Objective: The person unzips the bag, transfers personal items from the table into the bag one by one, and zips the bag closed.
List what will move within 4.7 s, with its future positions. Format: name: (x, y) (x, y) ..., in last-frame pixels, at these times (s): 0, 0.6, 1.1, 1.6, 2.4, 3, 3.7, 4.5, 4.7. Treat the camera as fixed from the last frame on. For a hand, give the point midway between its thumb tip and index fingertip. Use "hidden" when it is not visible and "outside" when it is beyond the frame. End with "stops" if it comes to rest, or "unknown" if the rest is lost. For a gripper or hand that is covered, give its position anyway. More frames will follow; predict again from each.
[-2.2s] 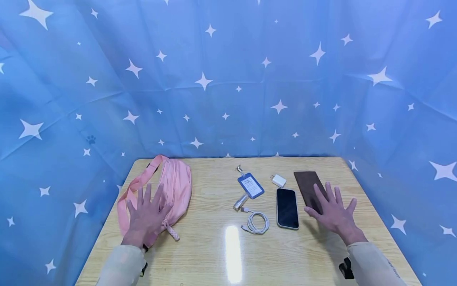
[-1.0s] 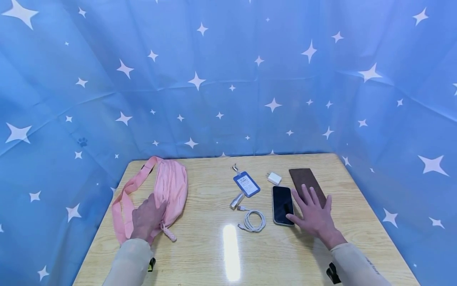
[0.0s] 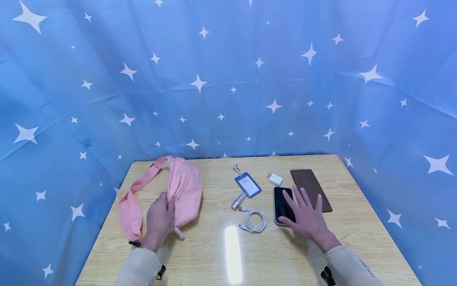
pink waist bag: (184, 193) (212, 202) (213, 207) (216, 204) (219, 202) (218, 202) (218, 202) (215, 206) (215, 207)
left hand: (177, 198) (207, 207) (208, 206) (210, 205) (211, 206) (210, 207) (216, 222) (214, 219) (215, 217)
right hand: (288, 205) (267, 209) (250, 214) (229, 219) (213, 233) (216, 227) (217, 222) (219, 211) (219, 213)

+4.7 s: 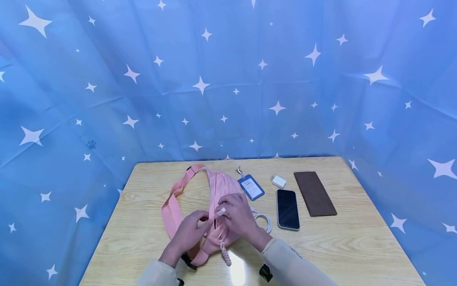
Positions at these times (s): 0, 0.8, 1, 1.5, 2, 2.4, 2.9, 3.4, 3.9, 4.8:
pink waist bag: (218, 209) (218, 211) (218, 212) (218, 215) (221, 216) (222, 217) (224, 221) (225, 220) (227, 224) (223, 217)
left hand: (218, 219) (218, 220) (216, 221) (213, 217) (220, 209) (218, 212) (218, 212) (221, 205) (218, 211) (212, 204)
right hand: (222, 216) (227, 211) (227, 205) (221, 202) (224, 202) (227, 199) (225, 196) (229, 193) (239, 179) (245, 179)

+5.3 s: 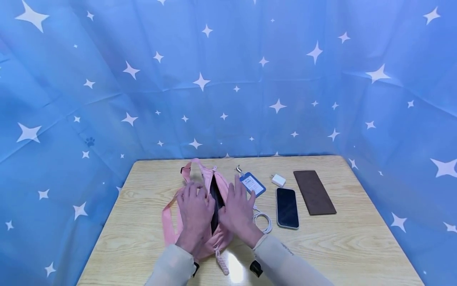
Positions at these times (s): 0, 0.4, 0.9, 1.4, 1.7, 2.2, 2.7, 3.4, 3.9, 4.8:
left hand: (213, 197) (222, 201) (213, 209) (207, 203) (213, 204) (215, 202) (211, 199) (207, 200) stops
right hand: (232, 197) (240, 201) (245, 199) (250, 199) (248, 199) (246, 201) (293, 195) (328, 204) (323, 209) (323, 198)

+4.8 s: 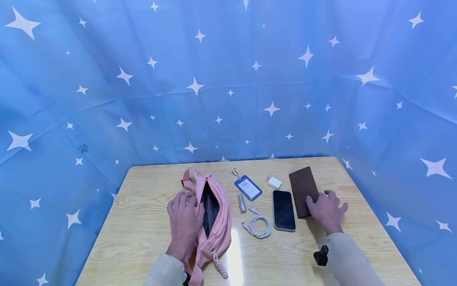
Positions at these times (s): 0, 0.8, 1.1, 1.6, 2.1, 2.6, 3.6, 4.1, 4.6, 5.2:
brown long wallet: (305, 191) (300, 182) (278, 179) (235, 193) (221, 204) (218, 206) (215, 202) (216, 200) (216, 202) (216, 205)
left hand: (204, 206) (205, 206) (206, 206) (207, 207) (210, 207) (212, 208) (215, 215) (217, 212) stops
right hand: (319, 199) (312, 188) (294, 183) (252, 199) (236, 209) (231, 213) (226, 215) (227, 214) (228, 214) (226, 223)

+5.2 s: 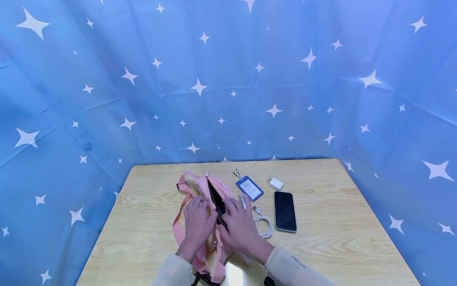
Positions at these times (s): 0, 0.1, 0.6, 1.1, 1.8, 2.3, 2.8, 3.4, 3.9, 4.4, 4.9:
right hand: (228, 222) (229, 225) (232, 228) (226, 234) (226, 230) (226, 229) (259, 204) (297, 212) (291, 215) (294, 214) (295, 215)

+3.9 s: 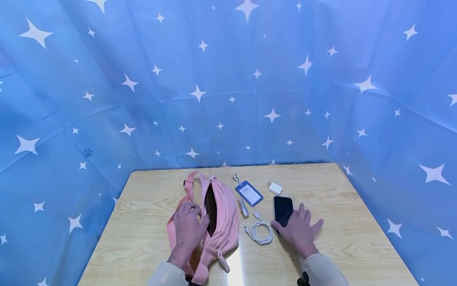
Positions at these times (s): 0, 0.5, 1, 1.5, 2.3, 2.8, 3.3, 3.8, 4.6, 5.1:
black smartphone: (285, 216) (286, 215) (287, 215) (287, 215) (245, 198) (211, 201) (212, 203) (214, 201) (212, 208) (218, 215)
left hand: (210, 218) (210, 218) (209, 218) (209, 218) (212, 218) (211, 215) (212, 215) (213, 214) (214, 215) (215, 225)
right hand: (291, 219) (294, 219) (295, 219) (295, 221) (250, 207) (218, 208) (217, 205) (219, 204) (223, 213) (235, 218)

